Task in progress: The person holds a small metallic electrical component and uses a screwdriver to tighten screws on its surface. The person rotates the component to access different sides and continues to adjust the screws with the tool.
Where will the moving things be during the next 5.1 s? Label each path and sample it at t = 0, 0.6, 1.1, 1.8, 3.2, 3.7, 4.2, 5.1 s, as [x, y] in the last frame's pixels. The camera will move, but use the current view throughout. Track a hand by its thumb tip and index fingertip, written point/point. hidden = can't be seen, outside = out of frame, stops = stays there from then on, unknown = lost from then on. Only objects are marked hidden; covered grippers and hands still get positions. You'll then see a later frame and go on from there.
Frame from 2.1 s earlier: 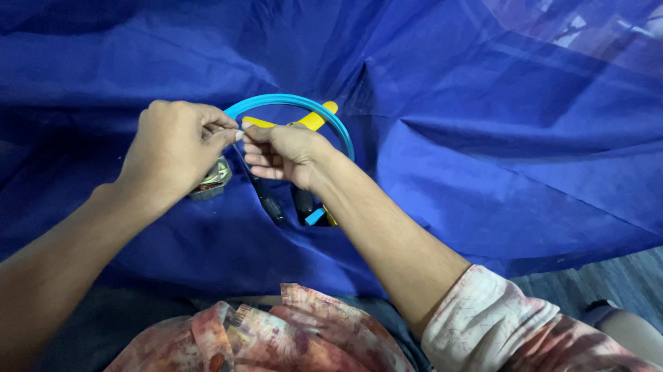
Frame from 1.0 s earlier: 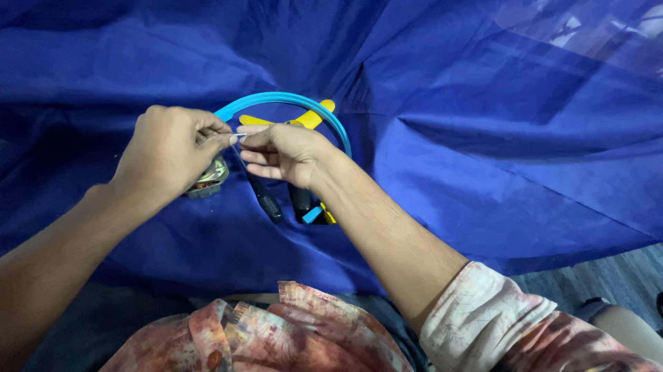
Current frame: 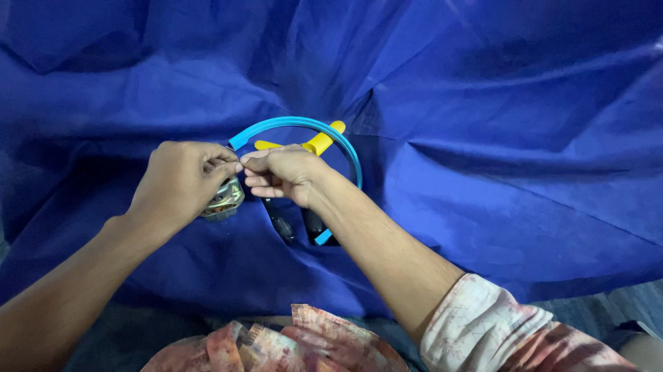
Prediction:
left hand: [237, 165]/[236, 160] [236, 172]/[235, 167] [227, 167]/[229, 157] [227, 170]/[229, 161] [231, 180]/[232, 164] [227, 181]/[228, 166] [227, 180]/[229, 169] [225, 173]/[226, 165]
right hand: [245, 159]/[243, 160] [251, 161]/[248, 166] [240, 154]/[242, 173] [242, 158]/[239, 160] [243, 161]/[245, 170] [240, 176]/[238, 168] [240, 170]/[238, 174] [240, 155]/[244, 166]

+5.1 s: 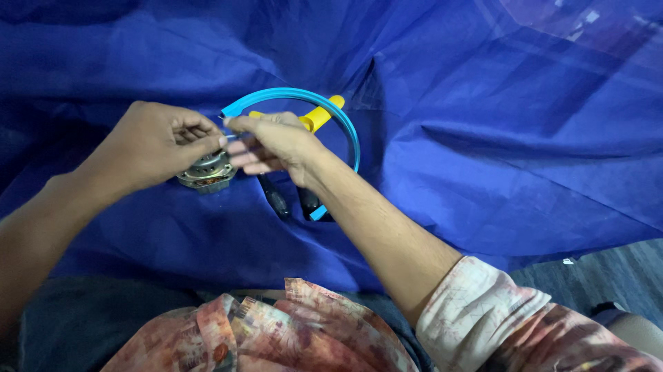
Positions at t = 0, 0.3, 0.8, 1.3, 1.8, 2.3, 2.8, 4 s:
metal electric motor: [207, 168] [207, 168] [207, 168] [207, 168] [193, 159] [201, 158] [205, 159] [212, 150]
long silver bolt: [231, 137] [227, 132] [228, 128] [230, 124] [204, 148] [203, 151] [204, 165] [193, 168]
left hand: [216, 143]/[218, 135] [211, 134]/[215, 139] [150, 155]/[147, 155] [134, 155]/[135, 150] [167, 152]/[172, 170] [181, 172]/[180, 167] [177, 176]/[184, 163] [180, 165]/[186, 158]
right hand: [233, 125]/[236, 138] [234, 121]/[238, 141] [228, 118]/[229, 130] [233, 116]/[234, 133] [205, 144]/[206, 153] [206, 143]/[207, 148] [208, 164]/[208, 152] [196, 167]/[197, 164]

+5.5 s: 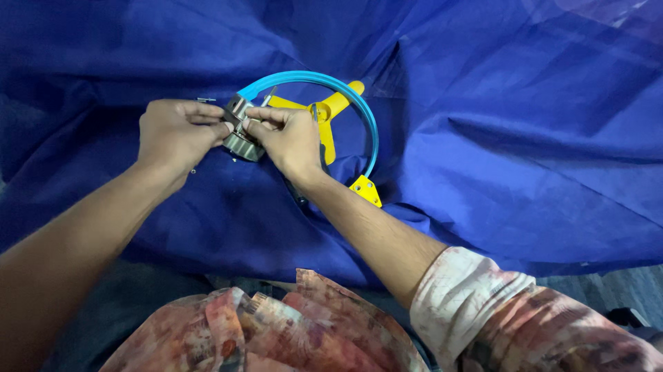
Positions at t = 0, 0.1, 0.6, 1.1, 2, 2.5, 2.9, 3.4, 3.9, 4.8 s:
left hand: [227, 124]/[224, 112] [227, 126]/[224, 120] [234, 144]/[233, 126] [239, 146]/[231, 137] [245, 143]/[232, 133] [244, 143]/[231, 136] [244, 144]/[226, 134] [244, 141]/[228, 128] [234, 155]/[229, 140] [228, 148]/[223, 120]
right hand: [247, 124]/[248, 110] [246, 124]/[250, 112] [254, 127]/[254, 115] [249, 128]/[250, 114] [250, 127]/[250, 112] [248, 126]/[249, 113] [246, 126]/[247, 115] [246, 126]/[248, 115] [240, 140]/[239, 123] [243, 129]/[239, 116]

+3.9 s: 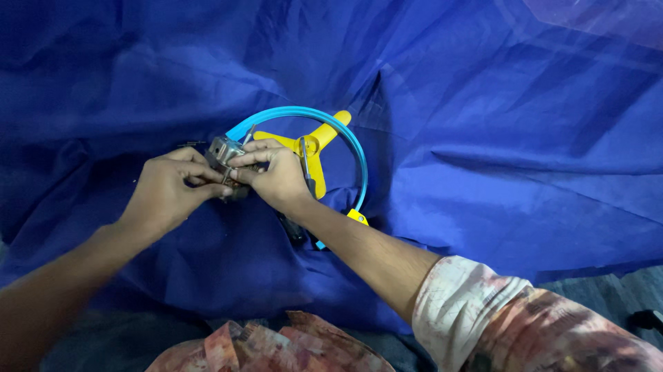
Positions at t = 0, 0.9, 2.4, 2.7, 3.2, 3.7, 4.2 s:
left hand: [228, 192]/[223, 178] [223, 186]/[218, 161] [221, 190]/[224, 177] [223, 191]/[223, 180] [220, 199]/[222, 189] [214, 191]/[216, 172] [214, 167]/[209, 150]
right hand: [235, 177]/[233, 162] [237, 167]/[232, 156] [237, 171]/[233, 157] [235, 174]/[230, 159] [234, 184]/[230, 170] [232, 184]/[227, 175] [231, 191]/[223, 147]

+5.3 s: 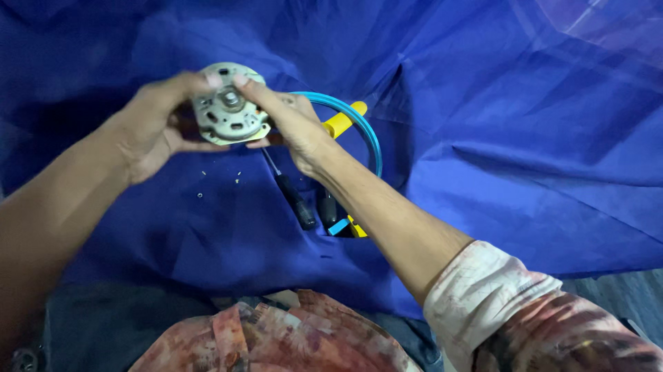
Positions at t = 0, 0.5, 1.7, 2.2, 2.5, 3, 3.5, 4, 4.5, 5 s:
metal electric motor: [231, 104] [227, 133] [219, 181] [216, 188] [225, 194] [227, 188] [221, 186] [222, 184] [190, 139] [147, 141]
long silver bolt: hidden [276, 100] [276, 100] [241, 121] [240, 123] [249, 137] [232, 163] [236, 171] [196, 112] hidden
left hand: [216, 77]/[229, 83] [224, 150]/[230, 116] [226, 211]/[218, 157] [223, 214]/[211, 163] [224, 215]/[224, 168] [229, 214]/[226, 163] [228, 215]/[218, 162] [225, 220]/[219, 161] [206, 170]/[192, 102] [163, 183]/[155, 116]
right hand: [246, 83]/[234, 104] [237, 121]/[233, 122] [248, 150]/[239, 147] [252, 121]/[252, 120] [260, 127]/[253, 120] [252, 145]/[253, 134] [233, 159]/[234, 155] [237, 159]/[231, 168] [191, 145]/[188, 99] [154, 165]/[163, 108]

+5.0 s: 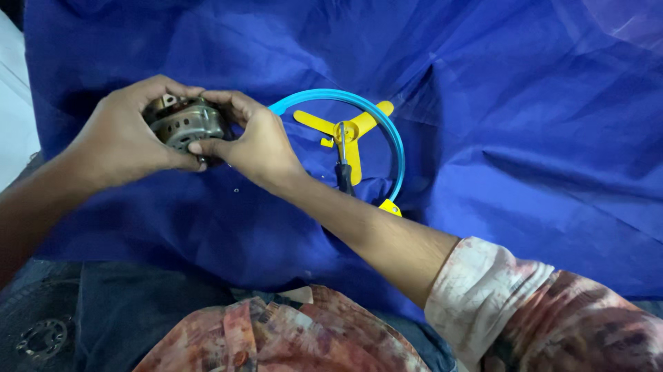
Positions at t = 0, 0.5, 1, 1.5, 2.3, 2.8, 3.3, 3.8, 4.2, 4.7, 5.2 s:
metal electric motor: [186, 126] [210, 131] [191, 140] [236, 157] [259, 170] stops
small metal nut: [236, 190] [236, 190] [243, 190] [271, 136] [269, 157] [277, 163] [274, 163] [280, 161] [276, 161] [279, 159] hidden
left hand: [199, 168]/[195, 102] [225, 163]/[216, 106] [213, 162]/[176, 119] [256, 176]/[229, 133] [274, 199]/[259, 149] [268, 205]/[265, 152] stops
right hand: [192, 149]/[202, 94] [217, 154]/[244, 101] [241, 198]/[245, 185] [272, 143]/[271, 134] [269, 163]/[271, 159] [276, 170]/[279, 164] [277, 167]/[277, 161] [290, 164]/[281, 159] [279, 165]/[279, 163] [287, 163]/[289, 162] [283, 164]/[276, 128]

